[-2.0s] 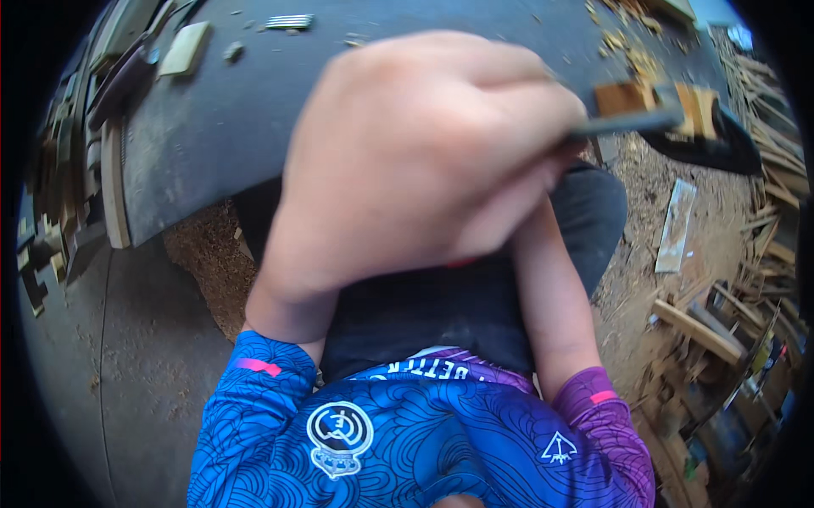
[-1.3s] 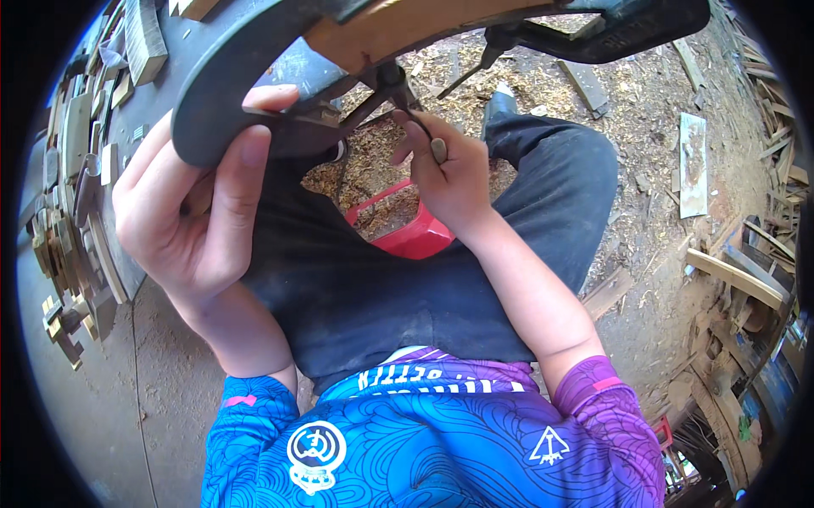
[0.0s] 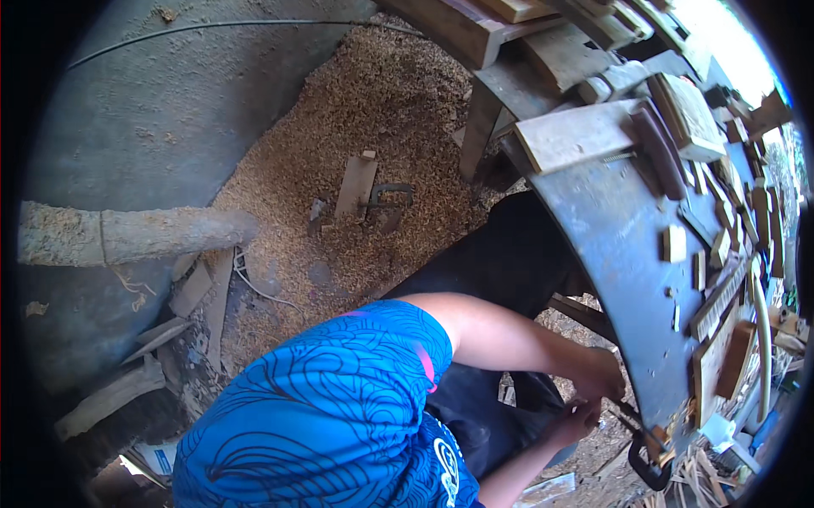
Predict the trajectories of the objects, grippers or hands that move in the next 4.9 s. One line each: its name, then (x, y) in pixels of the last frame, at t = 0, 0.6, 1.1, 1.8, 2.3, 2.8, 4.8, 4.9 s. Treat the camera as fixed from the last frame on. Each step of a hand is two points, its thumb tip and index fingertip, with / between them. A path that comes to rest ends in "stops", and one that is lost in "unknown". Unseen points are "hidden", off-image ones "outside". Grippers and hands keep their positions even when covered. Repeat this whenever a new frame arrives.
dark metal C-clamp: (388, 201) (388, 201) (388, 201) (401, 181) (411, 167) (460, 196) (644, 466) (643, 467)
left hand: (601, 405)/(618, 390) (550, 389)/(534, 381) (385, 214)/(383, 221) (386, 206)/(388, 209) (413, 166)/(404, 162) (431, 166)/(432, 162) (638, 357)/(668, 346) (638, 358)/(668, 346)
right hand: (586, 397)/(592, 395) (605, 419)/(592, 412) (606, 424)/(586, 416) (568, 415)/(559, 409) (561, 403)/(551, 395) (568, 415)/(561, 404) (608, 405)/(608, 392) (606, 404)/(606, 392)

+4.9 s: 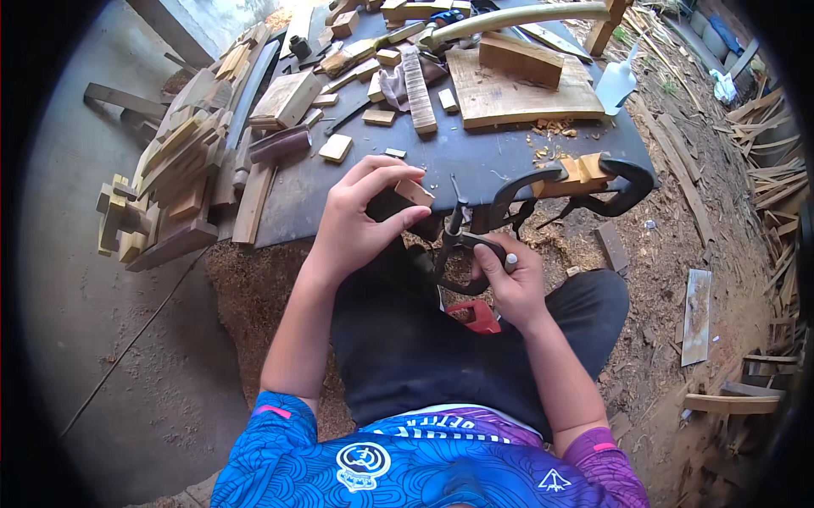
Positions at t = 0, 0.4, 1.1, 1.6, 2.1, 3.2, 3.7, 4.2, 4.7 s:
dark metal C-clamp: (454, 244) (480, 245) (511, 249) (533, 283) (490, 296) (448, 291) (438, 294) (445, 290) (445, 291)
small wooden block: (415, 193) (423, 193) (435, 194) stops
small wooden-handled chisel: (510, 260) (539, 260) (561, 283) (563, 307) (571, 324) (578, 318) (541, 304) (549, 307) (549, 304)
left hand: (419, 211)/(417, 176) (422, 214)/(425, 175) (432, 215)/(435, 172) (470, 332)/(472, 283) (413, 296)/(417, 311) (396, 261)/(367, 290) (386, 267)/(357, 288) (393, 263)/(364, 282) (398, 271)/(368, 288)
right hand: (477, 250)/(468, 246) (511, 242)/(493, 235) (547, 261)/(530, 249) (589, 284)/(565, 266) (583, 315)/(551, 305) (533, 314)/(528, 300) (521, 304)/(495, 303) (522, 309)/(512, 282) (526, 313)/(531, 256)

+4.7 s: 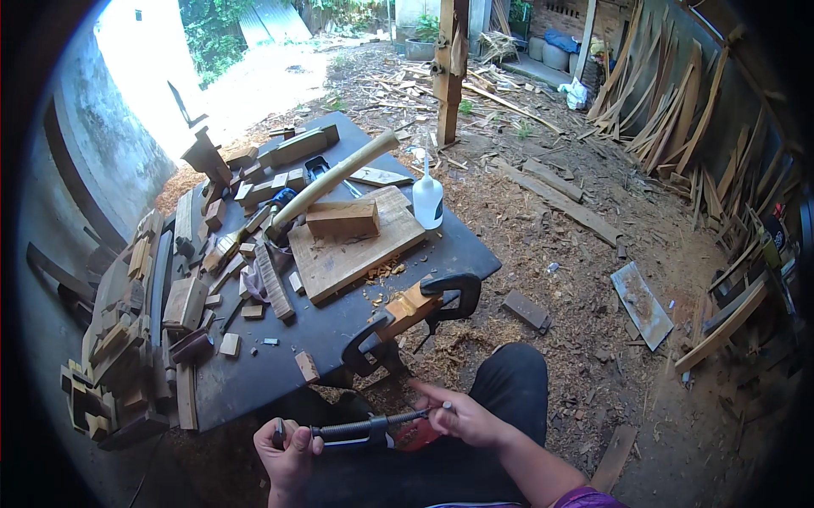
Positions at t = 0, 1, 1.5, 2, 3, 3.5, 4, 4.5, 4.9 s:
dark metal C-clamp: (350, 433) (339, 426) (349, 438) (351, 435) (335, 412) (330, 382) (300, 385) (296, 384) (291, 395)
small wooden-handled chisel: (445, 408) (457, 435) (465, 397) hidden hidden hidden hidden hidden hidden
left hand: (303, 430)/(290, 448) (293, 421)/(283, 441) (306, 430)/(290, 451) (308, 432)/(288, 450) (314, 406)/(301, 430) (318, 387)/(302, 409) (316, 381)/(301, 403) (307, 387)/(306, 399) (301, 390)/(301, 390)
right hand: (424, 425)/(415, 376) (416, 453)/(408, 433) (453, 392)/(414, 396) (442, 380)/(400, 390) (395, 404)/(386, 386) (365, 402)/(353, 379) (359, 403)/(344, 381) (359, 390)/(348, 382) (355, 399)/(340, 382)

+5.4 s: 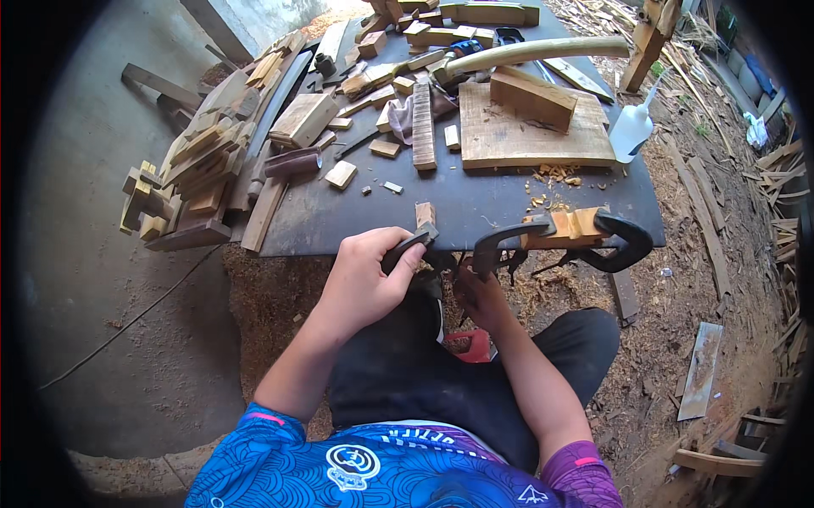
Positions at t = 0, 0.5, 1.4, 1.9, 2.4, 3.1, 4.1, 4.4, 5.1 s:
dark metal C-clamp: (412, 246) (413, 242) (418, 241) (419, 248) (414, 241) (400, 239) (397, 235) stops
small wooden block: (425, 216) (425, 216) (440, 222) (442, 236) (440, 234) stops
left hand: (417, 250)/(413, 247) (433, 240)/(410, 230) (427, 243)/(413, 232) (417, 251)/(417, 229) (417, 248)/(425, 222) (416, 249)/(421, 223) (422, 247)/(424, 221) stops
right hand: (454, 293)/(450, 272) (450, 287)/(451, 268) (450, 285)/(445, 267) (432, 298)/(429, 272) (438, 285)/(432, 267) (433, 275)/(427, 266) (450, 281)/(439, 262) (447, 278)/(435, 261) (427, 300)/(424, 261)

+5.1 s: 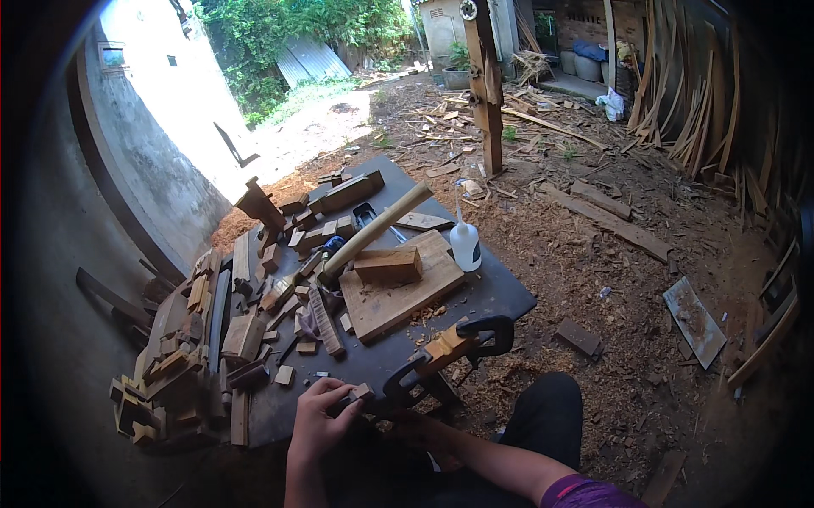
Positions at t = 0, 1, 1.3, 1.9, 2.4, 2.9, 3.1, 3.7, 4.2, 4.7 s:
right hand: (399, 444)/(381, 416) (393, 431)/(385, 423) (396, 432)/(385, 416) (395, 425)/(383, 414) (396, 415)/(388, 421) (394, 413)/(393, 427) (397, 412)/(390, 424) (389, 423)/(373, 409) (397, 426)/(389, 402) (391, 421)/(383, 401)

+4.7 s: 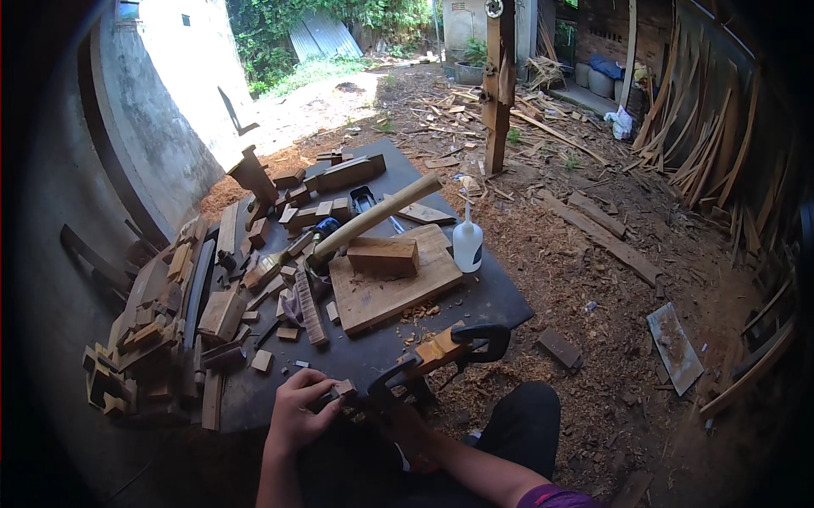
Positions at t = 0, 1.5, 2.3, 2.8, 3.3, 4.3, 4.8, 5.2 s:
small wooden-handled chisel: hidden (433, 440) (358, 346) (338, 332) (343, 333) (326, 366) (352, 362) (355, 361)
wooden-handled claw hammer: (374, 215) (374, 215) (374, 215) (384, 222) (378, 247) (478, 394) (480, 382) (483, 383)
left hand: (341, 403)/(335, 383) (343, 392)/(333, 371) (358, 343)/(362, 341) (324, 302)/(342, 305) (345, 328)/(353, 319) (328, 377)/(336, 356) (353, 376)/(359, 356) (355, 375)/(363, 353)
right hand: (366, 415)/(360, 393) (434, 444)/(412, 425) (389, 355)/(363, 324) (353, 251)/(353, 230) (335, 230)/(356, 245) (381, 433)/(486, 325) (390, 418)/(469, 295) (384, 419)/(481, 295)

